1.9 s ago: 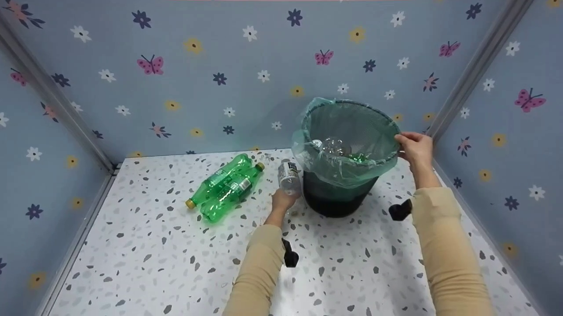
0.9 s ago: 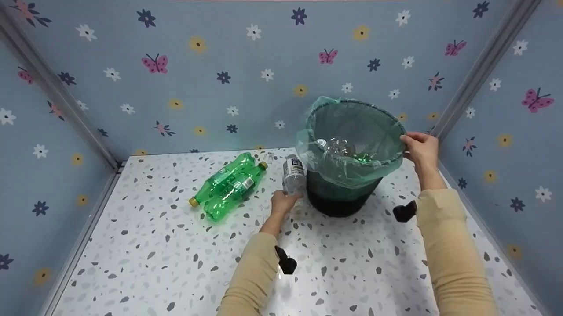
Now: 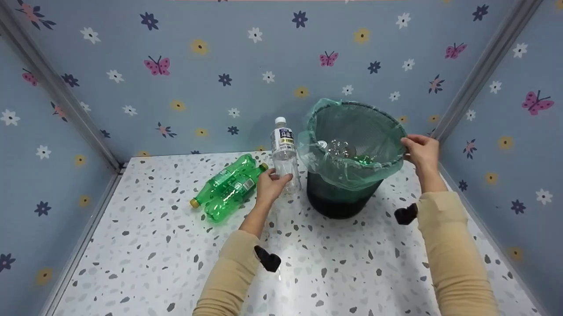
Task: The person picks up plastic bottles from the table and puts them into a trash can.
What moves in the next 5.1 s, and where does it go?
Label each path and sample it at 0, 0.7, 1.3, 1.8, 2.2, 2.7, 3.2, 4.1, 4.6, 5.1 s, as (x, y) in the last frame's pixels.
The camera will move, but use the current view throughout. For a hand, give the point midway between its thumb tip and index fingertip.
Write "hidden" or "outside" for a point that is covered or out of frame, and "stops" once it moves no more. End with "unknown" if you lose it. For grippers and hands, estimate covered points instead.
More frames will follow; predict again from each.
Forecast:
clear plastic bottle with white cap: (284, 153) (288, 133) (332, 126) (362, 131) (366, 131) (371, 138) (380, 146) stops
left hand: (276, 167) (277, 151) (315, 142) (345, 146) (356, 141) (365, 126) (343, 125) (274, 153) (247, 173) (233, 185)

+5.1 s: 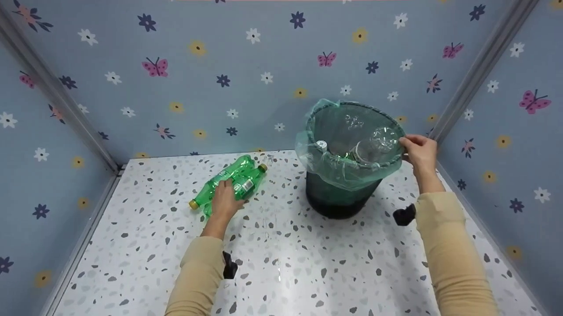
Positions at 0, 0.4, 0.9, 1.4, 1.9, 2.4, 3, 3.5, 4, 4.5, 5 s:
green plastic bottle with yellow cap: (238, 190) (237, 191) (236, 191) (239, 191) (242, 184) (243, 172) (261, 151) (283, 143) (297, 134) (307, 124) (321, 124)
left hand: (232, 186) (226, 191) (221, 195) (223, 197) (225, 193) (226, 180) (239, 163) (259, 152) (276, 137) (287, 118) (304, 104)

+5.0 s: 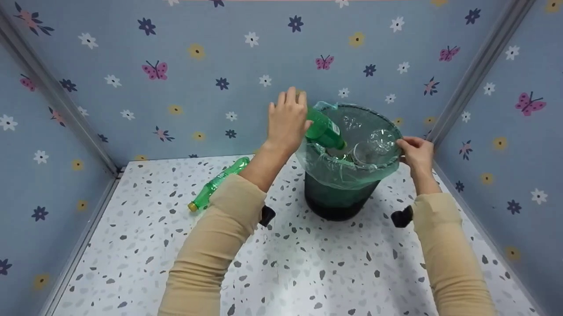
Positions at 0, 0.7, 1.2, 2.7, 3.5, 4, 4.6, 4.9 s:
green plastic bottle with yellow cap: (219, 181) (219, 181) (219, 181) (219, 181) (228, 179) (230, 180) (231, 184) (237, 178)
left hand: (302, 106) (275, 131) (238, 156) (215, 184) (214, 185) (214, 188) (217, 195) (224, 189)

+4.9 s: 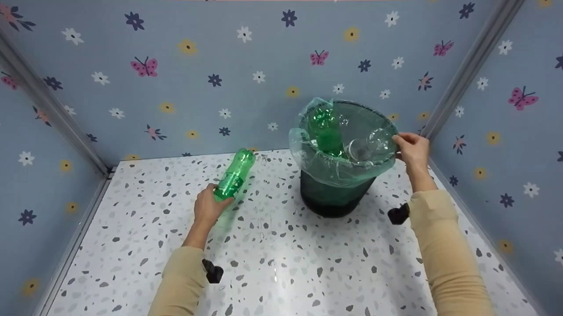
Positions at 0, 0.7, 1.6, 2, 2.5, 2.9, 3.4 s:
green plastic bottle with yellow cap: (232, 178) (253, 165) (292, 151) (327, 147) (351, 138) (357, 129) (359, 131)
left hand: (219, 188) (239, 176) (274, 168) (308, 163) (335, 154) (344, 145) (353, 140)

